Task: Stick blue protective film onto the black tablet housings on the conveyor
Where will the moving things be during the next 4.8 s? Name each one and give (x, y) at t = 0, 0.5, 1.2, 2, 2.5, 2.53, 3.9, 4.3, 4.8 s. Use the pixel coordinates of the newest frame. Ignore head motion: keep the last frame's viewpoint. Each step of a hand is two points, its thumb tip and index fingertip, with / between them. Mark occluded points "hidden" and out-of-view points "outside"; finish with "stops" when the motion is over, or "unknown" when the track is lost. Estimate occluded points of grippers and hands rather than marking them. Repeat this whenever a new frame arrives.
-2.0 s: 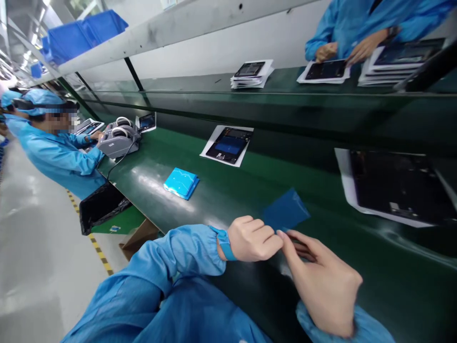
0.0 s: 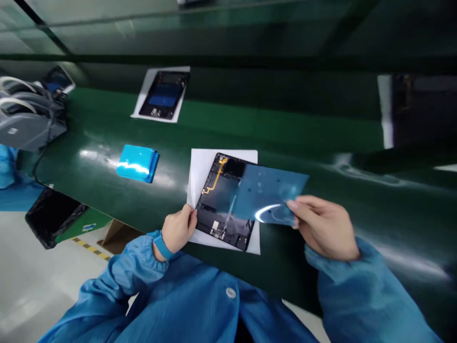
black tablet housing on white sheet: (227, 200) (237, 197) (239, 192) (241, 192) (242, 193) (242, 193) (242, 194) (237, 197) (236, 200)
blue protective film: (270, 194) (251, 199) (252, 202) (252, 203) (251, 202) (250, 202) (243, 200) (245, 204) (232, 201)
left hand: (193, 212)/(191, 218) (205, 215)/(199, 217) (214, 208)/(214, 210) (214, 208)/(213, 209) (214, 208)/(213, 210) (214, 208)/(213, 210) (223, 206)/(226, 204) (232, 211)/(255, 205) (210, 217)/(216, 177)
right hand: (286, 202)/(289, 205) (267, 207)/(273, 208) (266, 210)/(270, 210) (265, 212)/(270, 210) (265, 212)/(269, 210) (265, 212)/(269, 210) (257, 212)/(264, 205) (273, 207)/(274, 204) (220, 208)/(221, 191)

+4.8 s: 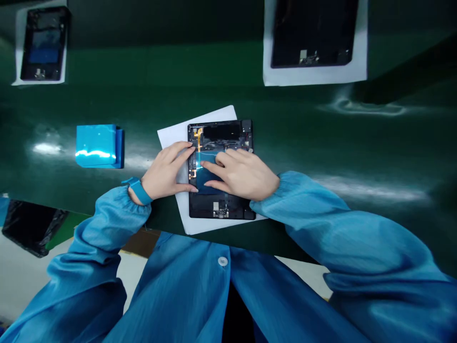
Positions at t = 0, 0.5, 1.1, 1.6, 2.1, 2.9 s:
left hand: (196, 194)/(196, 148) (195, 201)/(196, 147) (195, 198)/(196, 146) (196, 199)/(195, 146) (195, 197)/(195, 145) (208, 123)/(199, 114)
right hand: (206, 182)/(204, 163) (207, 194)/(203, 169) (219, 193)/(220, 162) (208, 194)/(214, 160) (214, 212)/(210, 182) (250, 169)/(249, 158)

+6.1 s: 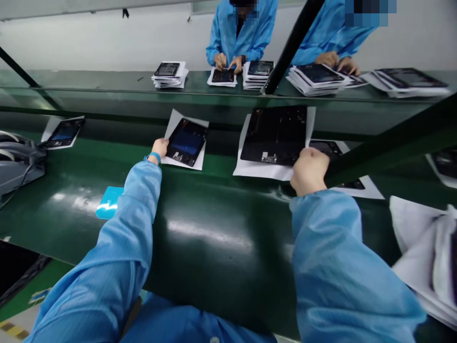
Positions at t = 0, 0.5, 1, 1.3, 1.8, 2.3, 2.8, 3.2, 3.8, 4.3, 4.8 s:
black tablet housing on white sheet: (186, 141) (170, 149) (146, 161) stops
black tablet housing on white sheet: (275, 135) (191, 157) (198, 200) (209, 217) (214, 222) (219, 223) stops
blue protective film: (186, 143) (168, 150) (148, 159) stops
blue protective film: hidden hidden hidden hidden (124, 200) (122, 206) (159, 258) (158, 256) (112, 220) (173, 257) (196, 278)
pale translucent film backing: hidden hidden hidden hidden hidden hidden hidden (163, 278) (109, 312) hidden hidden
left hand: (174, 136)/(171, 137) (198, 168)/(195, 167) unknown
right hand: (301, 145)/(296, 152) (237, 166)/(232, 174) (228, 217)/(222, 221) (231, 239)/(228, 236) (238, 245)/(235, 240) (198, 252)/(199, 234) (153, 278)/(161, 247) (161, 270)/(163, 256) (122, 303)/(120, 311) (171, 290)/(163, 275) (210, 273)/(202, 266)

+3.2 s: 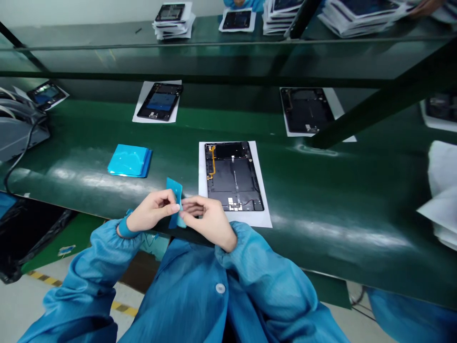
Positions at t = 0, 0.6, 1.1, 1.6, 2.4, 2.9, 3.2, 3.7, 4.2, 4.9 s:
blue protective film: (174, 201) (125, 168) (190, 198) (215, 215) (240, 180) (241, 182) (242, 182) (241, 183) (240, 183) (238, 181)
pale translucent film backing: (181, 219) (130, 255) hidden hidden hidden hidden hidden hidden hidden hidden
left hand: (182, 205)/(171, 210) (110, 169)/(102, 174) (183, 224)/(182, 228) (205, 209)/(204, 206) (211, 198)/(210, 198) stops
right hand: (179, 212)/(179, 203) (141, 250)/(140, 255) (192, 222)/(182, 212) (230, 210)/(221, 204) (252, 177)/(256, 179) (252, 178)/(258, 180) (251, 177)/(257, 180) (252, 179)/(257, 179) (252, 179)/(255, 179) (249, 179)/(253, 179)

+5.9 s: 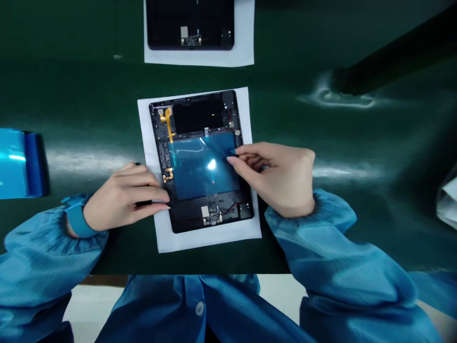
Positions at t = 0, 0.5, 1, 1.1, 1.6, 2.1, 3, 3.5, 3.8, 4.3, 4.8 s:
black tablet housing on white sheet: (202, 160) (197, 161) (189, 166) (188, 165) (192, 168) (195, 162) (203, 145) outside outside outside outside
black tablet housing on white sheet: (191, 22) (191, 22) (191, 22) (191, 22) (191, 22) (191, 22) (191, 22) outside (73, 3) (66, 23) (184, 163)
blue protective film: (205, 165) (198, 165) (182, 168) (186, 166) (194, 171) (192, 166) (207, 150) outside outside hidden hidden
left hand: (168, 206)/(168, 199) (171, 210)/(171, 196) (174, 214)/(169, 199) (174, 214)/(169, 200) (172, 215)/(168, 199) (178, 115)/(177, 94) (178, 81)/(176, 88) (35, 3)/(28, 12) unknown
right hand: (232, 158)/(231, 153) (212, 187)/(204, 171) (184, 199)/(179, 165) (188, 207)/(182, 176) (208, 204)/(201, 178) (232, 190)/(227, 165) (253, 160)/(250, 146) (251, 11)/(246, 44) outside (145, 33)/(138, 79) (203, 176)/(204, 171)

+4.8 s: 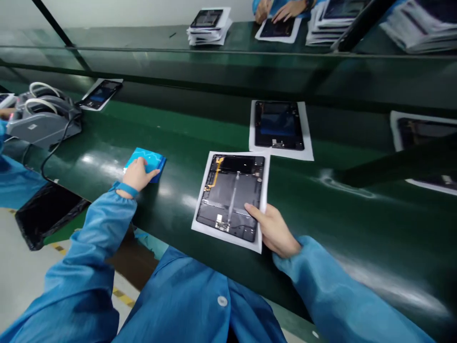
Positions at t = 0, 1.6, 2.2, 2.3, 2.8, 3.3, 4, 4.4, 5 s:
black tablet housing on white sheet: (231, 195) (238, 200) (238, 200) (238, 200) (238, 200) (238, 200) (246, 201) (249, 198) (248, 197)
blue protective film: (146, 162) (175, 212) (122, 184) (140, 207) (206, 234) (239, 208) (252, 205) stops
pale translucent film backing: hidden (179, 228) (128, 250) (132, 251) hidden hidden hidden hidden hidden
left hand: (160, 172)/(152, 168) (173, 219)/(169, 222) (113, 194)/(111, 197) (136, 214)/(134, 218) (201, 225)/(203, 215) (216, 190)/(210, 190) (216, 214)/(215, 214) stops
right hand: (243, 204)/(243, 205) (180, 227)/(183, 221) (124, 265)/(132, 260) (138, 259)/(142, 246) (216, 235)/(203, 225) (258, 212)/(262, 215) (265, 205)/(269, 209) stops

